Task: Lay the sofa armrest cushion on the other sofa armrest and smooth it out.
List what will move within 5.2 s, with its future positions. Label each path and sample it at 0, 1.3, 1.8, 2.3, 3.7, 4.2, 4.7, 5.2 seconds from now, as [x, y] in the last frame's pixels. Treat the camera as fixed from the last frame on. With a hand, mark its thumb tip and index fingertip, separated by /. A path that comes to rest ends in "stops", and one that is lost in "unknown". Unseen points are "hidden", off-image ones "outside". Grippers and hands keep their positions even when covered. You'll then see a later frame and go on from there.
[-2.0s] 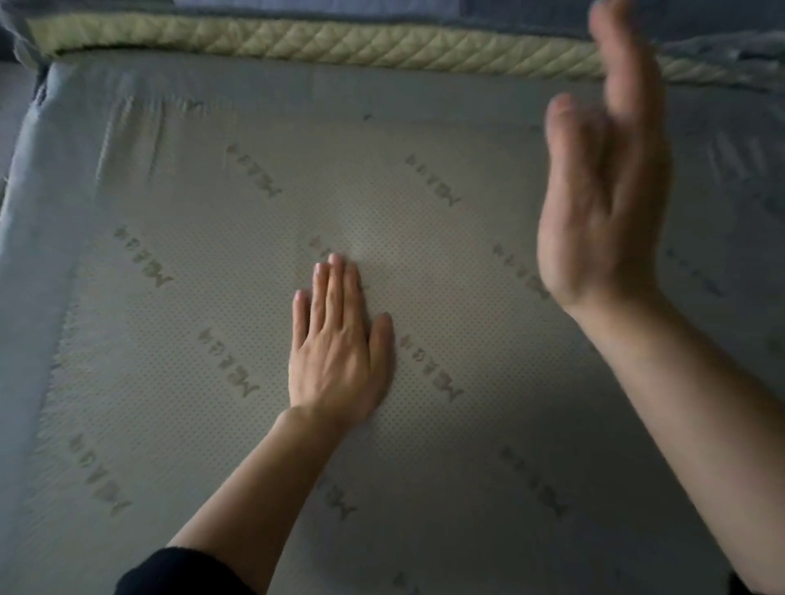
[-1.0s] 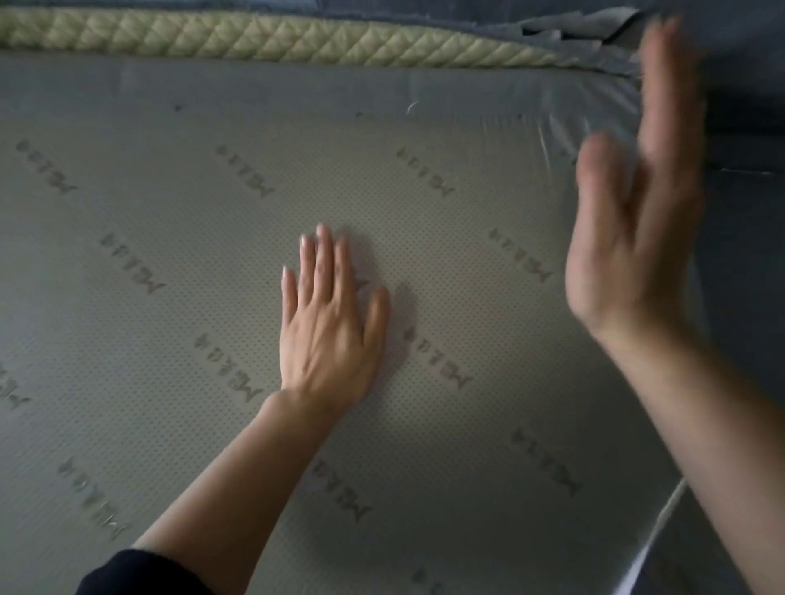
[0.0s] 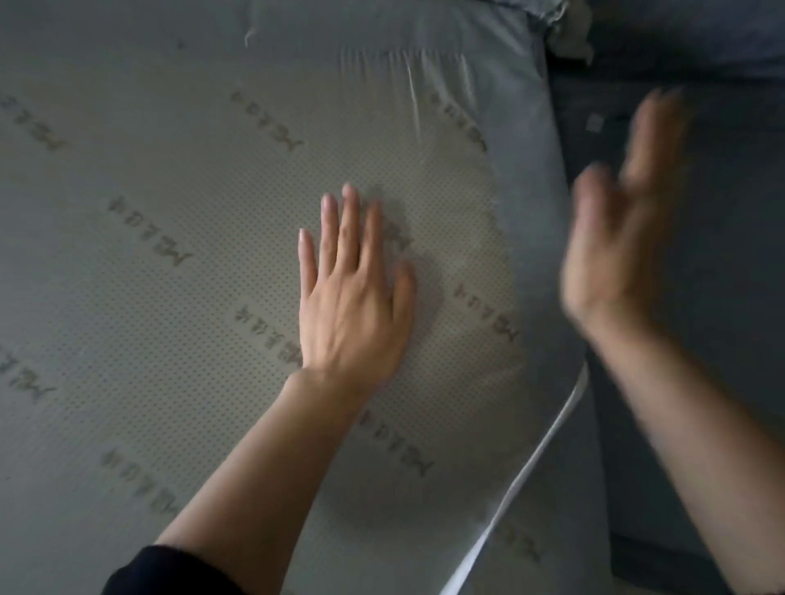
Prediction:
left hand: [403, 245]/[362, 180] [211, 489]/[191, 403] outside outside outside outside outside outside
right hand: [569, 182]/[611, 126] [319, 438]/[414, 328] outside outside outside outside outside outside

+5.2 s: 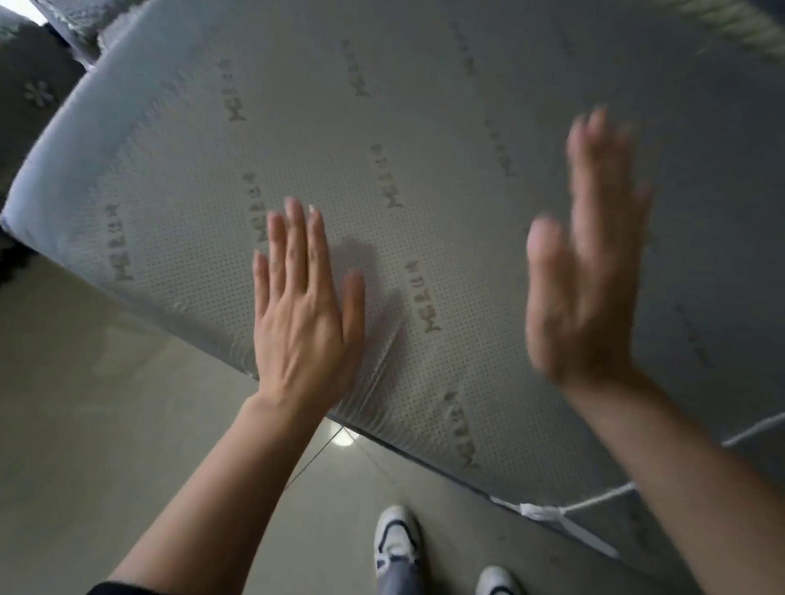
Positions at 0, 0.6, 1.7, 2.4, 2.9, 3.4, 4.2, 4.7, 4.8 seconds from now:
grey quilted sofa cushion with flowers: [478, 172] [478, 172] [478, 172] [478, 172] [478, 172] [446, 212] [476, 176] outside [784, 5]
left hand: [349, 264]/[297, 201] [542, 310]/[506, 228] [762, 510]/[773, 446] [527, 550]/[546, 481] [278, 489]/[315, 412] [269, 426]/[308, 400] unknown
right hand: [534, 232]/[561, 161] [572, 419]/[584, 366] outside [653, 547]/[662, 492] [417, 488]/[405, 450] [400, 458]/[397, 455] unknown

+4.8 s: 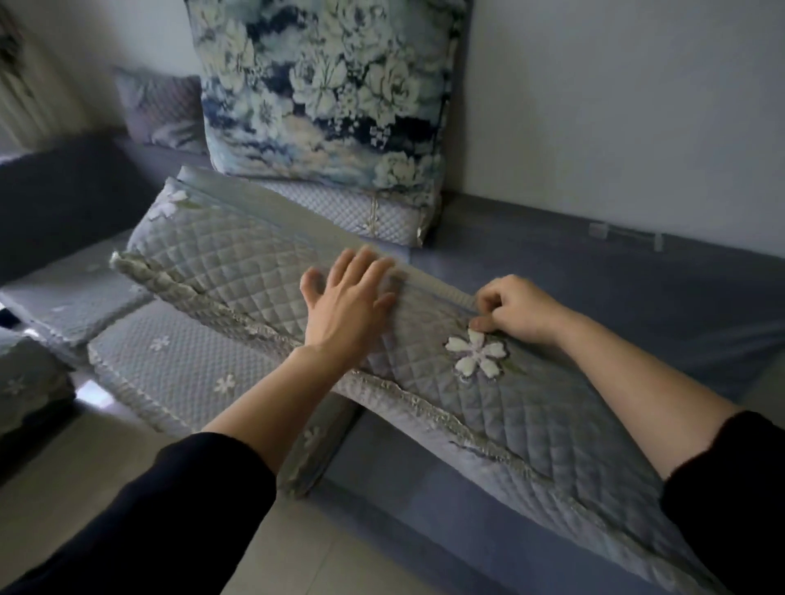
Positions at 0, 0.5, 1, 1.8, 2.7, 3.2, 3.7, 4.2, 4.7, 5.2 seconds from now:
grey quilted sofa cushion with flowers: [417, 362] [451, 312] [447, 278] [435, 286] [430, 307] [417, 296] [394, 315] [399, 369] [404, 377] [434, 389]
left hand: [394, 289]/[390, 260] [420, 199]/[422, 170] [317, 113]/[305, 116] [337, 124]/[305, 126] [346, 160]/[324, 175] [322, 203]/[322, 219] [327, 240]/[330, 260] [350, 316]/[343, 323] [357, 323]/[345, 327] [393, 350]/[381, 348]
right hand: [468, 328]/[499, 320] [472, 181]/[480, 189] [464, 145]/[475, 162] [475, 140]/[478, 172] [464, 196]/[471, 220] [450, 189]/[462, 213] [345, 211]/[354, 211] [359, 282]/[371, 282] [362, 287]/[371, 289] [409, 316]/[411, 307]

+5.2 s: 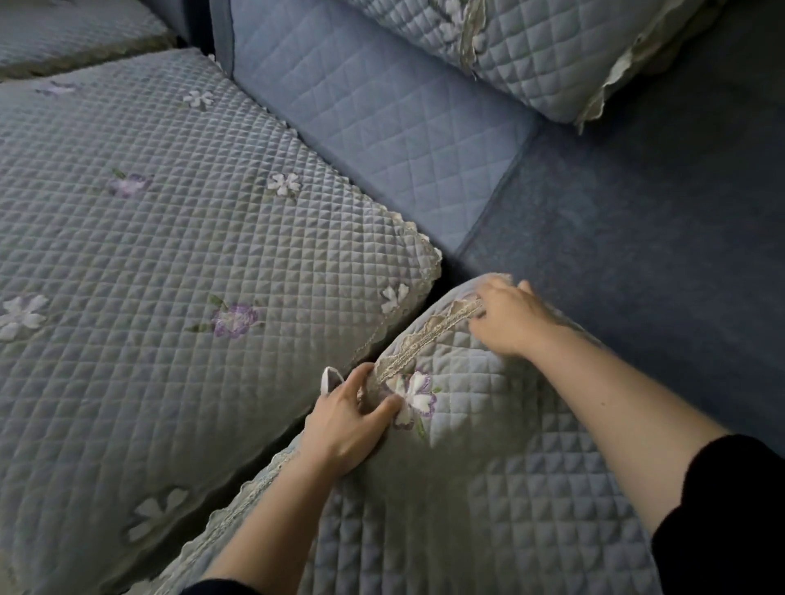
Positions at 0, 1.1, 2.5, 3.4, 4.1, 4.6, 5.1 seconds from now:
grey quilted sofa cushion with flowers: [466, 503] [445, 527] outside outside outside outside outside
left hand: [400, 391]/[375, 360] [358, 370]/[348, 393] outside outside outside outside outside
right hand: [470, 309]/[479, 284] [441, 399]/[445, 367] outside outside outside outside outside

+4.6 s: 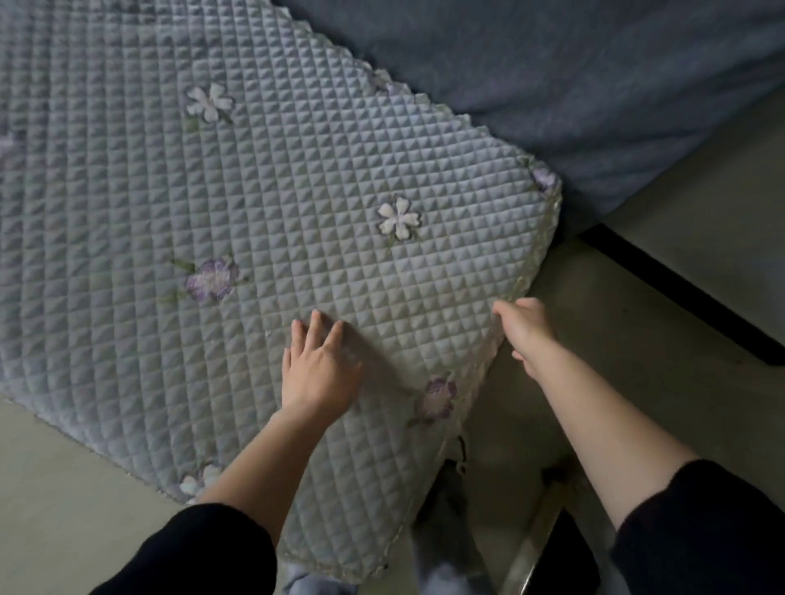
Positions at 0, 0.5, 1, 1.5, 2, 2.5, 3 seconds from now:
grey quilted sofa cushion with flowers: [233, 245] [364, 222] [399, 201] [416, 204] [408, 229] stops
left hand: [362, 355]/[342, 312] [533, 245]/[515, 217] [551, 231]/[528, 246] [568, 255]/[549, 264] [536, 251]/[531, 226] [545, 243]/[537, 214] [549, 257]/[544, 226]
right hand: [494, 305]/[500, 307] [532, 187]/[544, 189] [537, 194]/[542, 192] [553, 210]/[561, 200] [561, 215]/[538, 235] [542, 246]/[534, 248] [568, 245]/[558, 250]

